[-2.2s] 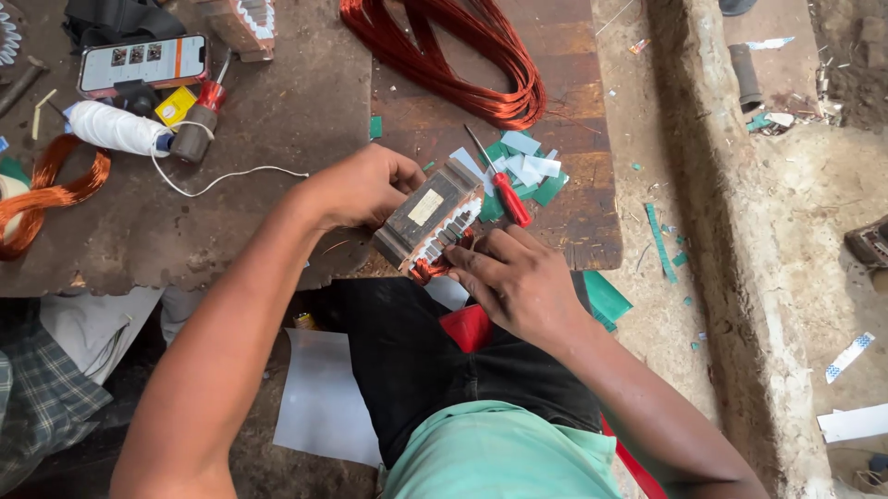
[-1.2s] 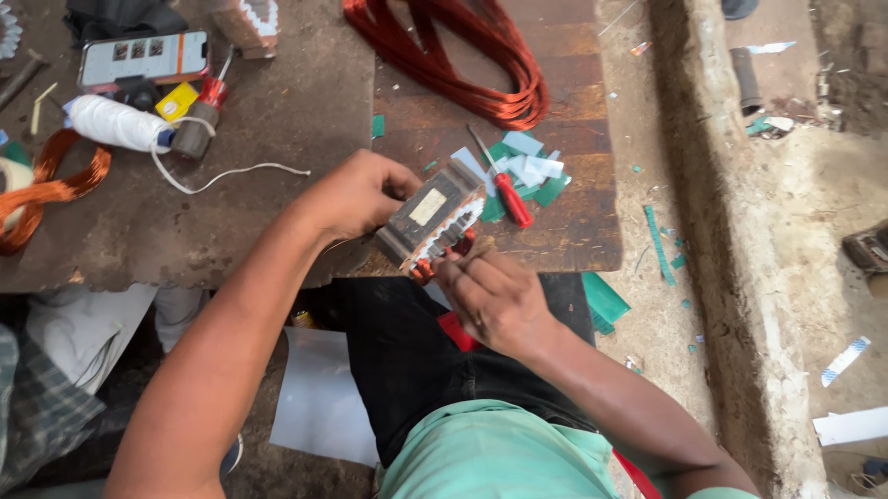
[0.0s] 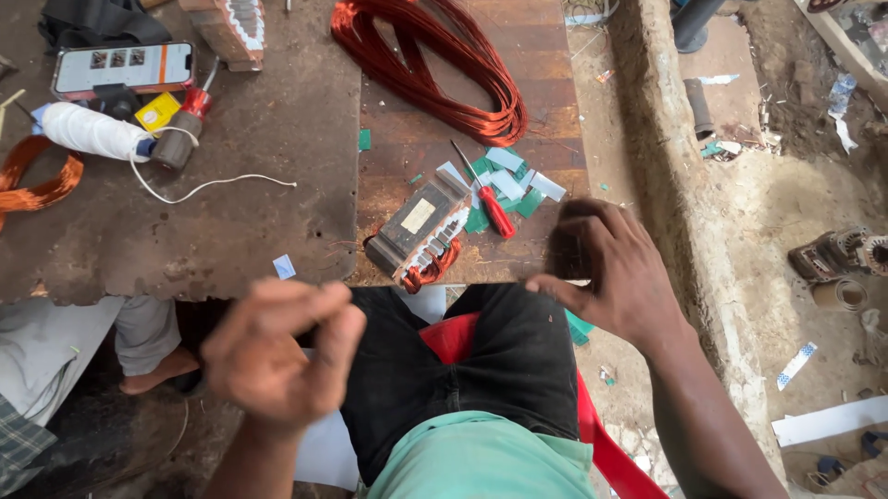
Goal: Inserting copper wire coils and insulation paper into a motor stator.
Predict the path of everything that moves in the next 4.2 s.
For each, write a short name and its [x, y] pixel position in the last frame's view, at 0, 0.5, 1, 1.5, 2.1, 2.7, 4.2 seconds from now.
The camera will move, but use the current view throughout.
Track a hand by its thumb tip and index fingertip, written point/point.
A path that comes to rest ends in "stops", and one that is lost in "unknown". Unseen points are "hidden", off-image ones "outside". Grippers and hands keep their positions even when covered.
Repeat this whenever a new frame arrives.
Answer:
white insulation paper strip: [548, 186] [548, 186] [509, 299] [405, 345] [400, 354] [414, 274] hidden
left hand: [350, 304]/[331, 287] [474, 359]/[465, 348] [485, 359]/[479, 317] [451, 353]/[448, 336] [450, 360]/[450, 345] [402, 205]/[398, 200] [405, 246]/[396, 231]
right hand: [532, 277]/[569, 218] [512, 293]/[560, 197] [540, 311]/[532, 289] [467, 356]/[462, 338] [481, 356]/[480, 342] [449, 270]/[464, 277] [459, 283]/[435, 262]

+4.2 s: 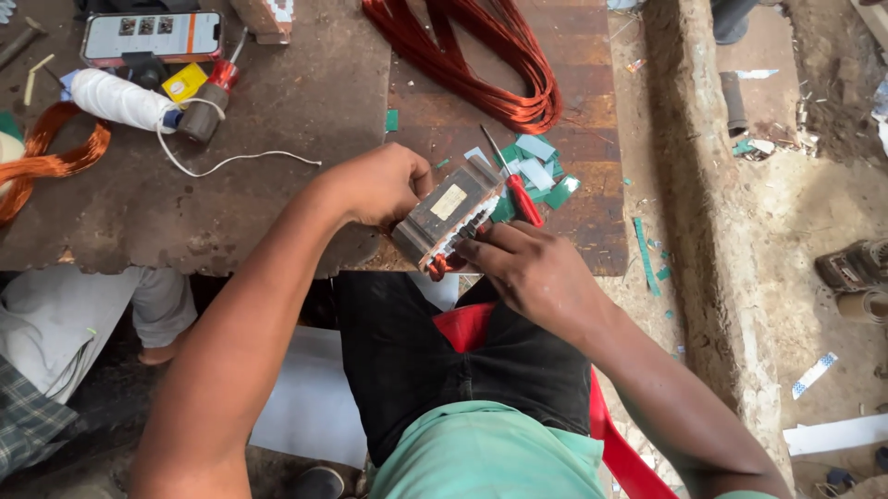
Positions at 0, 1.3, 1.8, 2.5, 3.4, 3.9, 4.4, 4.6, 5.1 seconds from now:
steel motor stator: [448, 211] [448, 228] [452, 189] [459, 193] [459, 193] [451, 197] [455, 194] [428, 217] [436, 214]
left hand: [427, 225]/[419, 210] [520, 194]/[455, 139] [482, 199]/[458, 162] [480, 201]/[456, 165] [477, 195]/[449, 164] [434, 186]/[439, 155] [463, 154]/[425, 181] [426, 160]/[399, 215] [417, 173]/[400, 220]
right hand: [484, 266]/[462, 243] [464, 284]/[455, 248] [454, 284]/[432, 258] [486, 272]/[465, 249] [460, 274]/[447, 258] [472, 263]/[463, 244] [441, 293]/[439, 270] [434, 274]/[415, 246] [440, 301]/[448, 257]

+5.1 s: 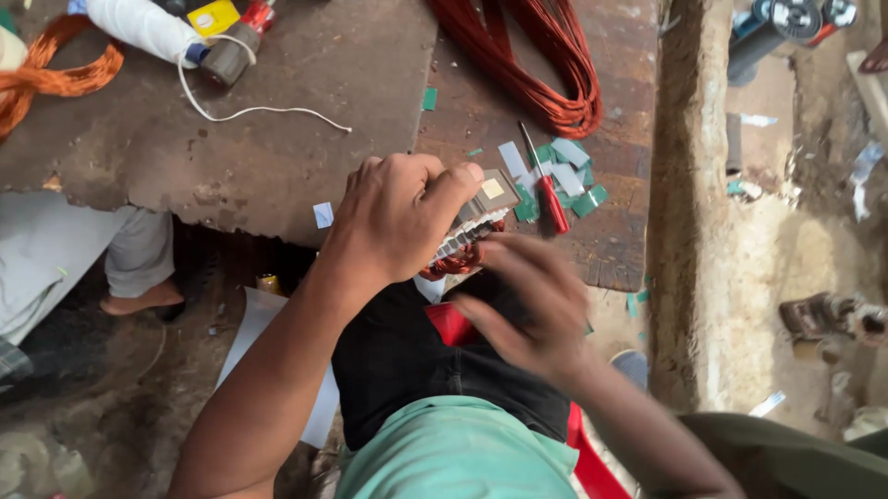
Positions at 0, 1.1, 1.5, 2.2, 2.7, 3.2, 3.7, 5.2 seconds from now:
steel motor stator: [472, 212] [454, 233] [463, 219] [462, 203] [452, 220] [435, 221] [465, 220] [447, 193]
small red-handled screwdriver: [545, 184] [545, 184] [545, 184] [545, 184] [545, 184] [555, 217] [559, 202] [551, 218]
left hand: [473, 168]/[436, 212] [469, 180]/[427, 136] [457, 290]/[438, 254] [449, 256]/[439, 234] [437, 268]/[404, 210] [452, 177]/[426, 121] [493, 155]/[441, 212] [571, 333]/[581, 287]
right hand: [466, 302]/[484, 258] [481, 263]/[489, 240] [525, 186]/[481, 190] [451, 281]/[479, 253] [458, 312]/[475, 249] [566, 229]/[562, 229] [561, 214]/[566, 195] [728, 252]/[604, 315]

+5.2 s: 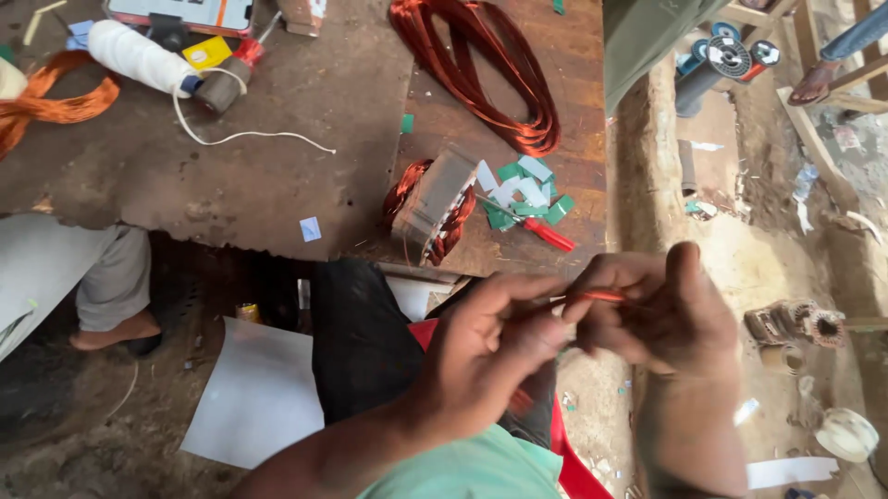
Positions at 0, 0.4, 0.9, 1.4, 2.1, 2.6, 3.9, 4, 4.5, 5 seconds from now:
steel motor stator: [434, 202] [434, 202] [434, 202] [434, 202] [452, 224] [455, 227] [461, 233] [461, 232] [466, 238] [480, 233]
copper wire coil: [597, 295] [532, 390] [596, 345] [638, 339] [818, 329] [679, 295] [605, 284] [605, 284] [634, 292] [648, 316]
left hand: [553, 331]/[561, 288] [475, 383]/[494, 397] [452, 315]/[466, 337] [490, 356]/[505, 338] [430, 231]/[429, 152] [395, 165]/[412, 158] [405, 240]/[427, 232] [404, 239]/[430, 230] [418, 227]/[431, 214] [399, 231]/[422, 215]
right hand: [692, 249]/[585, 314] [512, 395]/[497, 385] [455, 397]/[484, 372] [489, 373]/[487, 351] [606, 289]/[613, 264] [495, 308]/[494, 252] [467, 289]/[481, 281] [466, 290]/[479, 282] [484, 299]/[490, 285] [487, 269]/[492, 255]

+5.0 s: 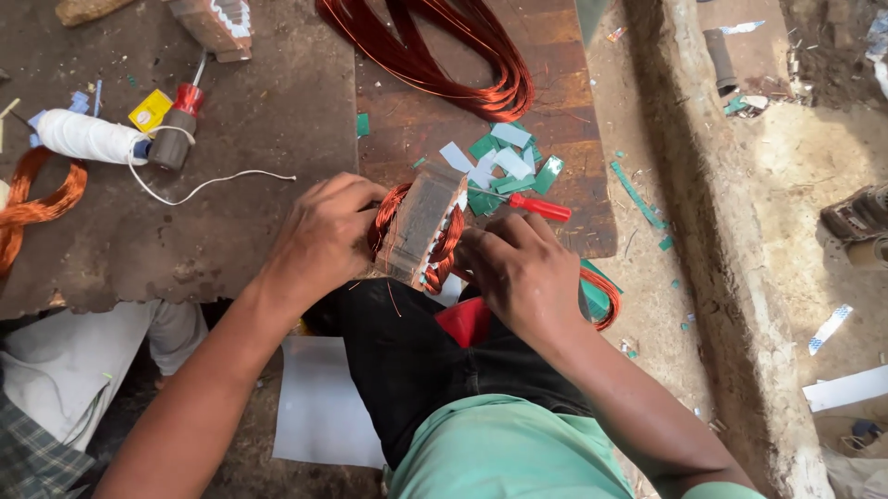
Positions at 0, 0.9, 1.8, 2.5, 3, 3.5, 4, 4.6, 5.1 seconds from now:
copper wire coil: [590, 284] [602, 279] [504, 286] stops
green insulation paper strip: [548, 175] [548, 175] [555, 187] [487, 320] [495, 320] [476, 243] hidden hidden hidden
left hand: [372, 234]/[388, 213] [404, 240]/[402, 198] [349, 200]/[352, 181] [467, 330]/[465, 310] [474, 335]/[472, 324] [382, 160]/[389, 151] [414, 212]/[422, 209] stops
right hand: [465, 253]/[465, 238] [461, 248]/[464, 234] [571, 172]/[584, 159] [503, 327]/[505, 308] [507, 334]/[512, 318] [486, 258]/[487, 237] [474, 249]/[477, 230] [477, 237]/[488, 226] [545, 139]/[554, 127]

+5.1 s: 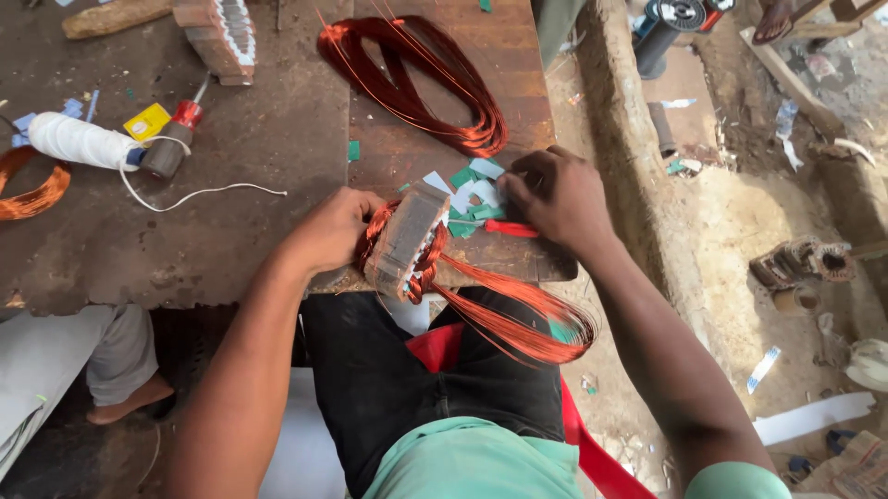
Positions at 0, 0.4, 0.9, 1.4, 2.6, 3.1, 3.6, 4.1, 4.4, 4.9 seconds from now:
steel motor stator: [407, 240] [402, 237] [407, 230] [407, 230] [400, 238] [403, 243] [407, 235] [407, 235] [407, 235] [411, 208]
copper wire coil: [513, 310] [513, 310] [513, 310] [513, 310] [513, 310] [513, 310] [525, 309] [520, 324] [563, 322] hidden
green insulation paper strip: hidden [503, 169] [459, 298] [459, 297] hidden hidden hidden hidden hidden hidden
left hand: [386, 232]/[395, 230] [386, 233]/[395, 224] [439, 302]/[442, 282] [447, 317]/[447, 301] [376, 256]/[390, 237] [378, 254]/[390, 238] [368, 144]/[354, 132] [605, 348]/[566, 336] [613, 309]/[596, 297] [550, 220]/[541, 221]
right hand: [507, 176]/[516, 168] [522, 172]/[523, 173] [466, 312]/[482, 302] [463, 328]/[473, 300] [429, 290]/[435, 284] [431, 303]/[428, 286] [478, 334]/[464, 291] [567, 398]/[530, 353] [459, 374]/[433, 327] [457, 301]/[453, 299]

